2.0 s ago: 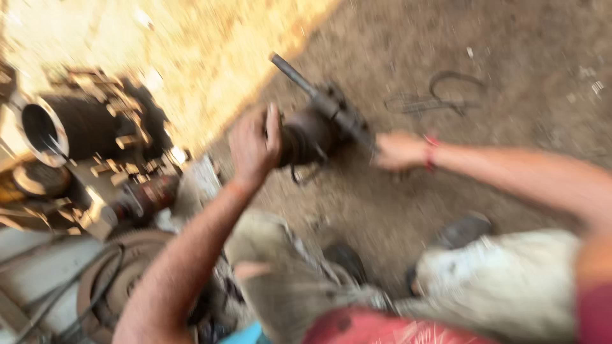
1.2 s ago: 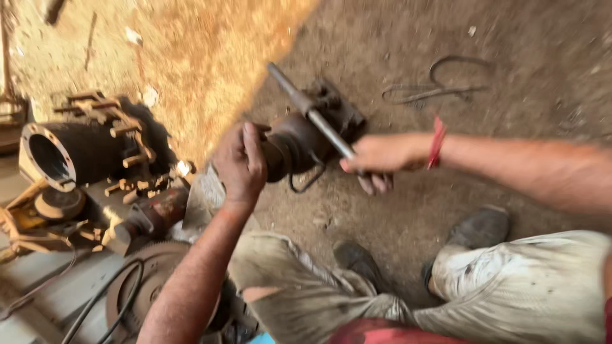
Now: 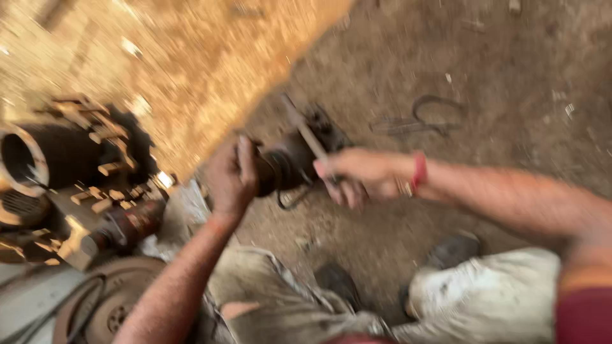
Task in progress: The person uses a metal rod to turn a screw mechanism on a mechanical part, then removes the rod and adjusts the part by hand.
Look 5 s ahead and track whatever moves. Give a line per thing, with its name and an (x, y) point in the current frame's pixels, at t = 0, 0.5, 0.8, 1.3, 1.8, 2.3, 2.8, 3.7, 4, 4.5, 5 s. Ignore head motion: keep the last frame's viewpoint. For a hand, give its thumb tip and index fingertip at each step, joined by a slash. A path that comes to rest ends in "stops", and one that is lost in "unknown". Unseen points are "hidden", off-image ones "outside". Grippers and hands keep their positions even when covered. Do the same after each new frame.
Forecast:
metal rod: (314, 143) (308, 127) (315, 140) (313, 151) (307, 148) (308, 140) (311, 139) (315, 146) (315, 139) (314, 148) (310, 143)
dark hydraulic bottle jack: (287, 160) (287, 162) (294, 170) (281, 187) (281, 187) (281, 187) (281, 187) (281, 187) (286, 176) (283, 174) (283, 170)
left hand: (251, 147)/(258, 156) (250, 146)/(261, 152) (249, 150)/(262, 155) (260, 200)/(254, 189) (268, 197)/(278, 191) (266, 185)/(275, 197) (277, 182)/(283, 195) (265, 191)/(265, 190) (263, 196)/(264, 186) (259, 190)/(257, 183) (260, 190)/(254, 185)
right hand: (341, 181)/(348, 189) (350, 185)/(361, 182) (347, 190)/(358, 189) (344, 185)/(356, 190) (346, 183)/(362, 191) (348, 171)/(364, 176) (348, 178)/(368, 182) (352, 183)/(364, 186) (359, 190)/(371, 182) (341, 197)/(361, 204) (341, 198)/(356, 205)

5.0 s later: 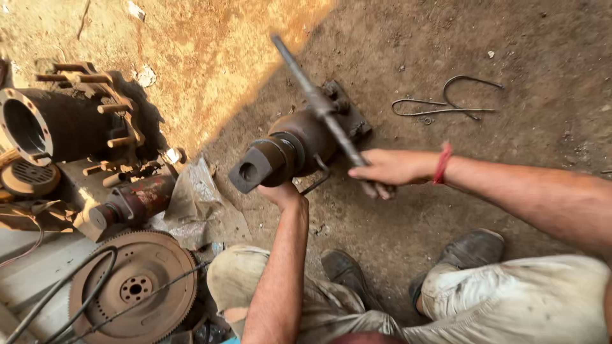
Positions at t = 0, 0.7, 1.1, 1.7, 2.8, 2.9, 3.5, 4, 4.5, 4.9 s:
metal rod: (328, 115) (329, 129) (329, 123) (329, 131) (331, 124) (329, 127) (340, 135) (328, 122) (328, 112) (325, 109)
dark hydraulic bottle jack: (298, 143) (299, 152) (300, 151) (296, 151) (298, 147) (300, 145) (303, 157) (293, 143) stops
right hand: (357, 175)/(373, 182) (361, 180)/(370, 184) (363, 178)/(376, 177) (361, 179)/(372, 189) (363, 191)/(383, 201) (360, 186)/(378, 195) (374, 184)/(393, 182) (354, 168)/(372, 188) (367, 179)/(381, 180) (366, 161)/(377, 155)

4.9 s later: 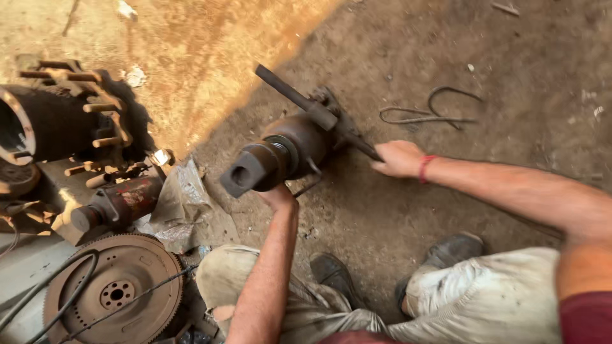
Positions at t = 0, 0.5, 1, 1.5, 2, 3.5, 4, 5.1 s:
metal rod: (323, 116) (335, 117) (358, 94) (367, 84) (367, 84) (368, 95) (346, 90) (322, 96)
dark hydraulic bottle jack: (290, 148) (285, 158) (275, 161) (275, 161) (275, 161) (275, 161) (294, 140) (290, 134)
left hand: (268, 166)/(253, 162) (278, 163)/(273, 159) (282, 158)/(279, 156) (286, 150)/(286, 149) (288, 145)/(292, 149) (295, 151)/(296, 143) (281, 148)/(280, 138) (273, 161)/(267, 154)
right hand: (362, 168)/(373, 162) (382, 165)/(393, 160) (400, 147)/(413, 143) (409, 148)/(419, 146) (409, 147)/(419, 146) (402, 160)/(416, 161) (385, 150)/(405, 146) (354, 159)/(373, 158)

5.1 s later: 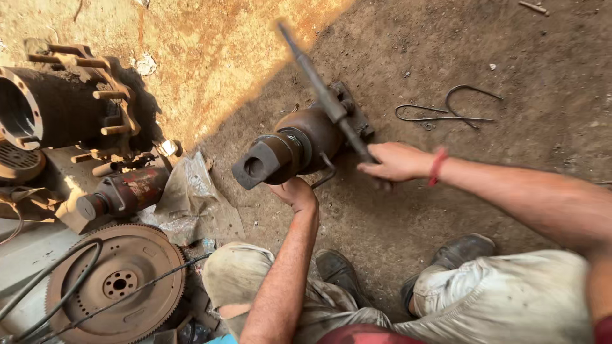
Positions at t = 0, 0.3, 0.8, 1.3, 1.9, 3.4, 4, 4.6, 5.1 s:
metal rod: (332, 105) (334, 117) (337, 115) (335, 115) (337, 112) (345, 123) (370, 150) (404, 184) (356, 193)
left hand: (279, 165)/(272, 158) (281, 170)/(271, 164) (284, 169)/(280, 161) (282, 166)/(284, 158) (277, 166)/(270, 157) (235, 173)/(251, 147) (182, 107)/(203, 77) (170, 120)/(190, 85) (198, 152)/(215, 119)
right hand: (359, 167)/(376, 167) (357, 160)/(369, 176) (376, 177)/(390, 172) (378, 169)/(386, 163) (378, 167)/(384, 156) (372, 164)/(384, 169) (389, 194)/(407, 192) (437, 225)/(458, 227) (387, 235)/(408, 238)

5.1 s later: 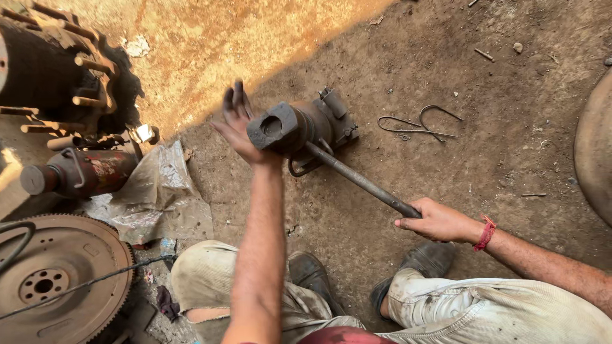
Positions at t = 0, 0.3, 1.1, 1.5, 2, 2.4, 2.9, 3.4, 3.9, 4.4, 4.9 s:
metal rod: (366, 183) (371, 184) (365, 184) (367, 186) (376, 200) (344, 189) (339, 188) (348, 200) (354, 204) (345, 188) (342, 189)
dark hydraulic bottle jack: (304, 128) (304, 128) (304, 128) (304, 128) (302, 124) (305, 130) (315, 131) (316, 131) (316, 131) (321, 126) (322, 131)
left hand: (212, 125)/(233, 94) (209, 60)/(239, 48) (195, 79)/(211, 45) (199, 108)/(224, 85) (223, 126)/(248, 103) (269, 142)/(271, 128) (265, 141)/(268, 126) (232, 85)/(255, 77) (216, 56)/(239, 33) (278, 137)/(280, 121) (277, 131)/(281, 120)
right hand: (397, 223)/(417, 226) (397, 224)/(418, 227) (396, 227)/(413, 230) (396, 227)/(415, 229) (391, 232)/(419, 239) (364, 221)/(381, 235) (367, 217)/(369, 215) (361, 244)/(379, 256) (360, 244)/(378, 260) (362, 230)/(365, 229) (359, 227)/(362, 227)

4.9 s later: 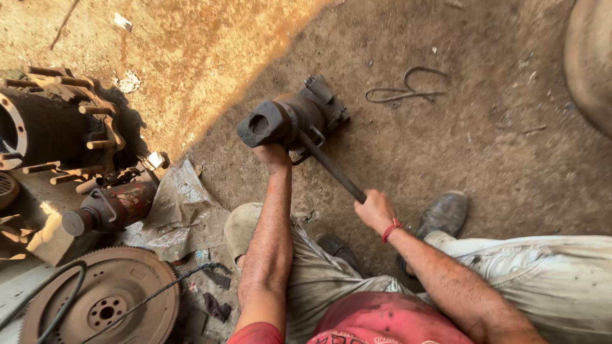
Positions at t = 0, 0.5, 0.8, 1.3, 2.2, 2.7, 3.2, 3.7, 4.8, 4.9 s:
metal rod: (334, 169) (334, 165) (339, 167) (346, 167) (342, 164) (340, 167) (341, 164) (342, 166) (348, 157) (344, 160)
dark hydraulic bottle jack: (295, 117) (299, 112) (302, 114) (300, 118) (298, 120) (301, 123) (303, 117) (295, 116) (306, 104) (307, 102)
left hand: (258, 130)/(260, 119) (256, 130)/(258, 118) (256, 127)/(256, 113) (216, 115)/(229, 90) (284, 147)/(263, 123) (281, 139)/(258, 119) (261, 143)/(244, 124) (243, 138)/(251, 116) (246, 107)/(277, 85) (246, 106)/(277, 84)
right hand: (358, 200)/(361, 200) (357, 197)/(360, 195) (360, 201)/(367, 202) (372, 206)/(385, 211) (371, 195)/(376, 195) (366, 195)/(372, 193) (368, 183)/(371, 181) (376, 194)/(382, 198) (369, 183)/(375, 184) (369, 184)/(373, 184)

